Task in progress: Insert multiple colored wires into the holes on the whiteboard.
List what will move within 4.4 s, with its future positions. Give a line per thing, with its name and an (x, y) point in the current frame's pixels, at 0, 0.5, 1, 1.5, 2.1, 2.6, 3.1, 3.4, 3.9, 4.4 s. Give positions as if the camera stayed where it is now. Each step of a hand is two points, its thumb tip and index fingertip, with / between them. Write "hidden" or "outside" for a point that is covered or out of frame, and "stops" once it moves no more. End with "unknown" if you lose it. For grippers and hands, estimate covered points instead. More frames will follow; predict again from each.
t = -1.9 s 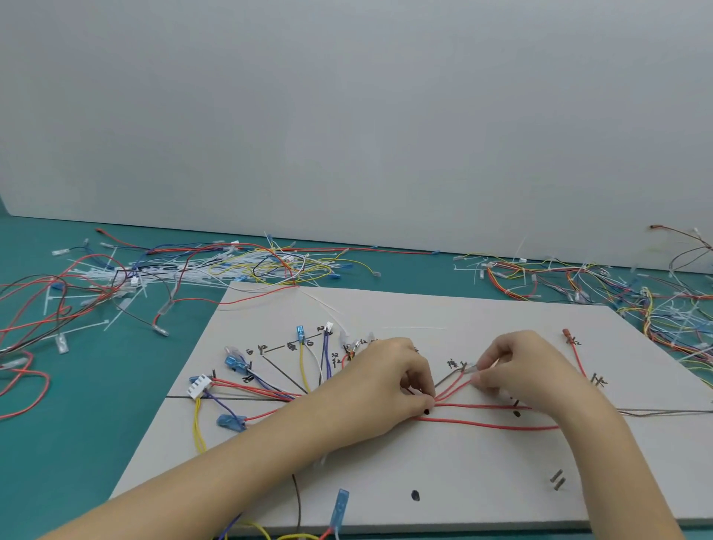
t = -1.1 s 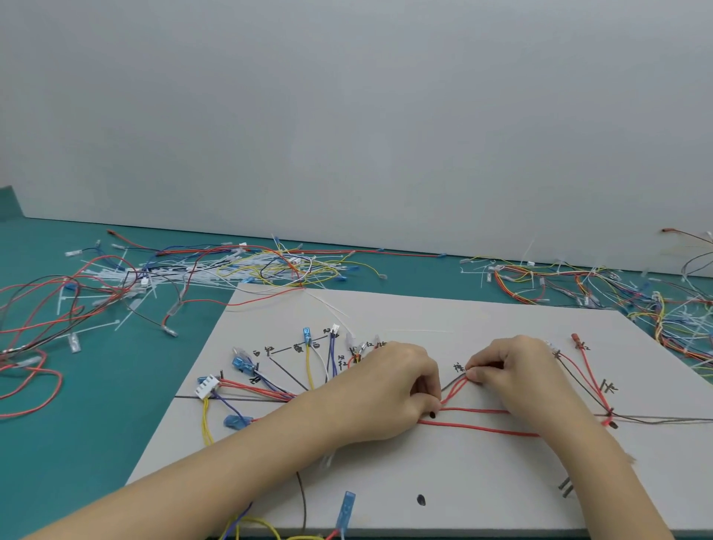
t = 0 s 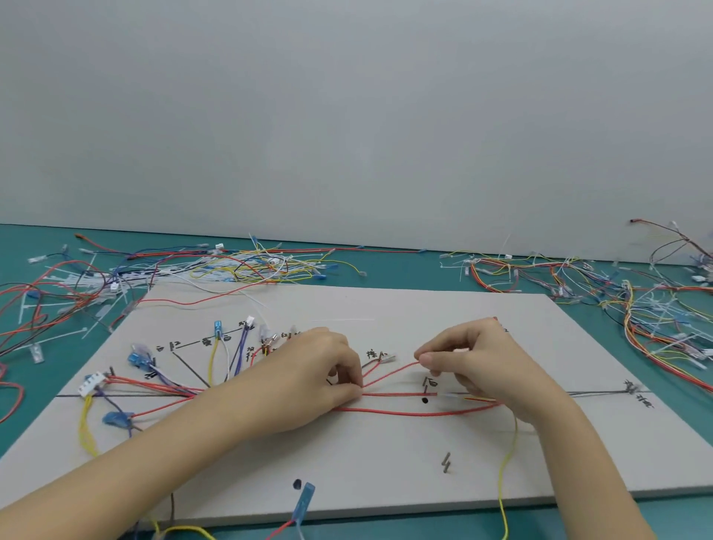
red wire with clear terminal: (390, 373) (434, 381) (424, 363) (432, 354) (419, 352) (413, 365) (411, 377) (409, 373) (412, 374) (444, 372)
yellow wire with clear terminal: (502, 501) (502, 501) (450, 470) (421, 443) (440, 457) (446, 481) (450, 484) (440, 457) (469, 494) (469, 494)
left hand: (366, 386)/(364, 387) (410, 386)/(420, 389) (412, 384)/(410, 394) (415, 384)/(416, 390) (419, 391)/(411, 361) (416, 355)/(406, 348) (399, 343)/(405, 368) (396, 334)/(405, 369) (402, 336)/(407, 374) (433, 389)/(427, 392)
right hand: (421, 358)/(416, 360) (448, 366)/(439, 357) (470, 293)/(425, 305) (467, 293)/(444, 280) (458, 288)/(429, 296) (427, 306)/(398, 310) (426, 310)/(407, 315) (472, 290)/(454, 300) (433, 318)/(421, 327) (471, 320)/(460, 336)

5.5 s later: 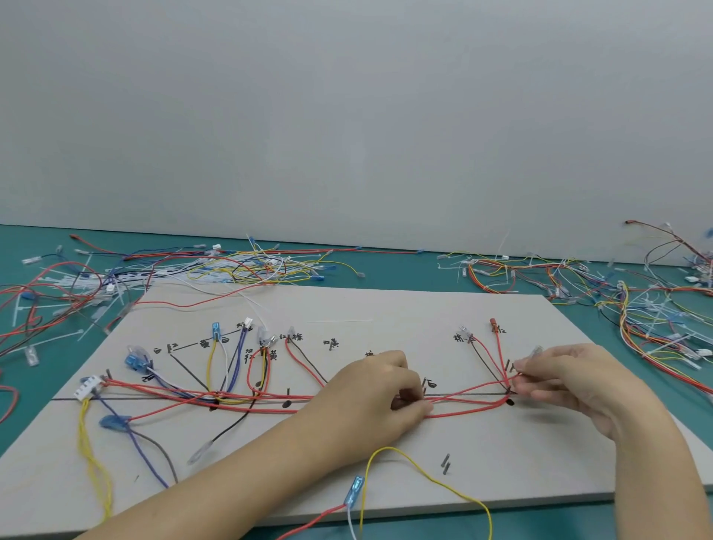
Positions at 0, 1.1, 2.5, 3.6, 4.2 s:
red wire with clear terminal: (462, 391) (443, 394) (439, 395) stops
left hand: (431, 399)/(422, 401) (369, 400)/(339, 387) (385, 394)/(392, 394) (322, 369)/(326, 376) (334, 375)/(340, 382)
right hand: (515, 372)/(517, 374) (518, 386)/(529, 386) (504, 371)/(519, 379) (497, 346)/(508, 366) (497, 345)/(507, 362)

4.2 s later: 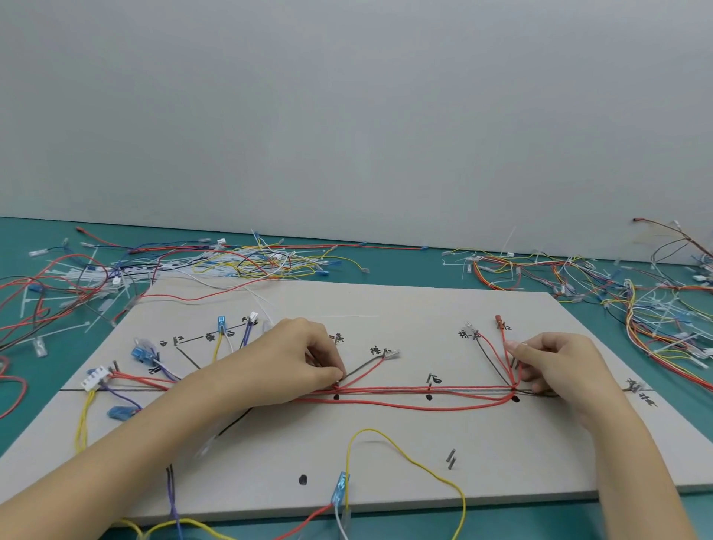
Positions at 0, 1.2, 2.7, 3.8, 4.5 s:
red wire with clear terminal: (440, 389) (377, 389) (402, 390) (404, 390) (439, 390)
left hand: (339, 369)/(345, 377) (503, 406)/(497, 383) (509, 417)/(502, 387) (508, 419)/(503, 388) (405, 350)/(414, 333)
right hand: (502, 342)/(512, 359) (499, 343)/(511, 357) (505, 342)/(511, 356) (508, 348)/(517, 360) (515, 317)/(512, 338)

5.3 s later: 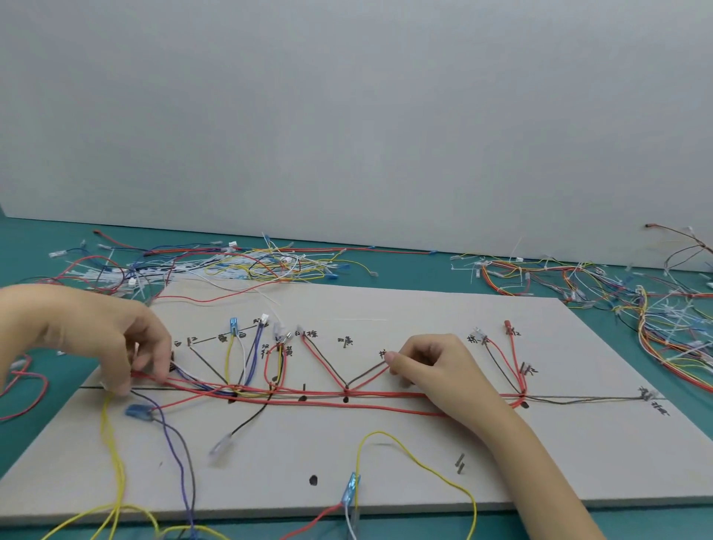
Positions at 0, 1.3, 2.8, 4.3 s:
yellow wire with clear terminal: (470, 494) (470, 494) (350, 434) (387, 382)
blue-red-white wire with blue connector: (350, 490) (349, 490) (398, 258) (352, 258)
left hand: (110, 409)/(146, 383) (146, 413)/(161, 402) (271, 317)/(268, 321) (369, 355)/(365, 357)
right hand: (385, 351)/(393, 375) (387, 350)/(395, 375) (436, 275)/(395, 251) (445, 269)/(414, 291)

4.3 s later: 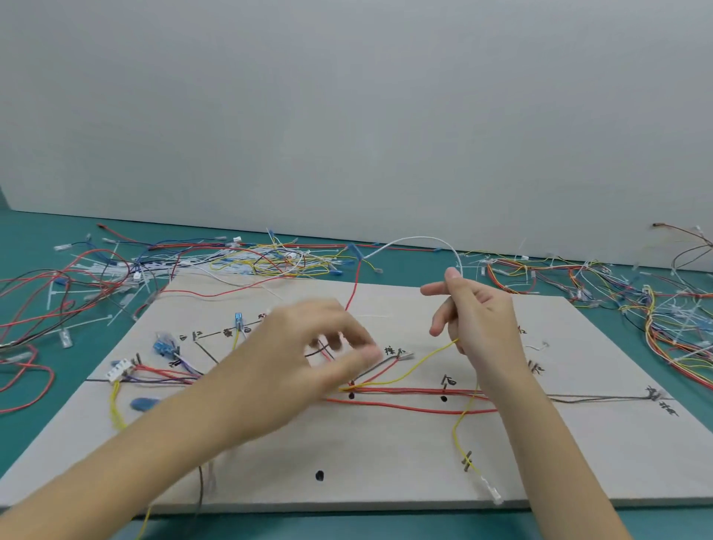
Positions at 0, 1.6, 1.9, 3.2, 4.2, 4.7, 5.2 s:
yellow wire with clear terminal: (396, 379) hidden (359, 532) stops
blue-red-white wire with blue connector: (358, 254) (383, 278) (392, 283) (393, 288) (377, 283) (371, 285) (355, 279)
right hand: (453, 266)/(422, 288) (485, 278)/(456, 295) (483, 283)/(457, 258) (488, 283)/(467, 257) (477, 284)/(451, 259) (471, 286)/(442, 263) (456, 289)/(425, 267)

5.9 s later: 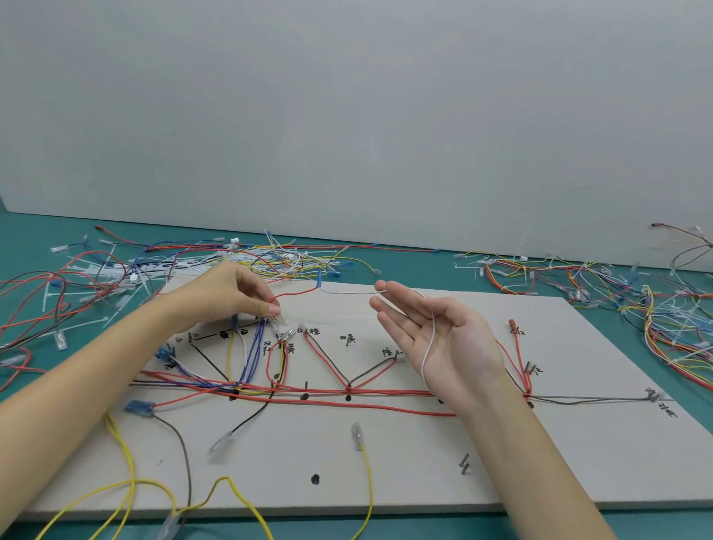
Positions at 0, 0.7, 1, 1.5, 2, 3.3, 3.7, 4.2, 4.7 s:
blue-red-white wire with blue connector: (320, 279) (265, 272) (246, 271) (237, 271) (226, 286) (198, 295) (206, 302) (187, 330) (186, 334)
left hand: (279, 315)/(280, 308) (266, 312)/(268, 306) (260, 314)/(258, 308) (253, 314)/(253, 307) (247, 322)/(250, 315) (192, 309)/(195, 319) (221, 285)/(206, 325) (193, 321)/(163, 339) (188, 326)/(161, 339)
right hand: (418, 303)/(383, 288) (416, 301)/(385, 293) (396, 302)/(373, 308) (318, 338)/(322, 309) (346, 324)/(338, 325) (304, 379)/(293, 384) (283, 400)/(267, 398) (307, 390)/(291, 387) (282, 429)/(258, 422)

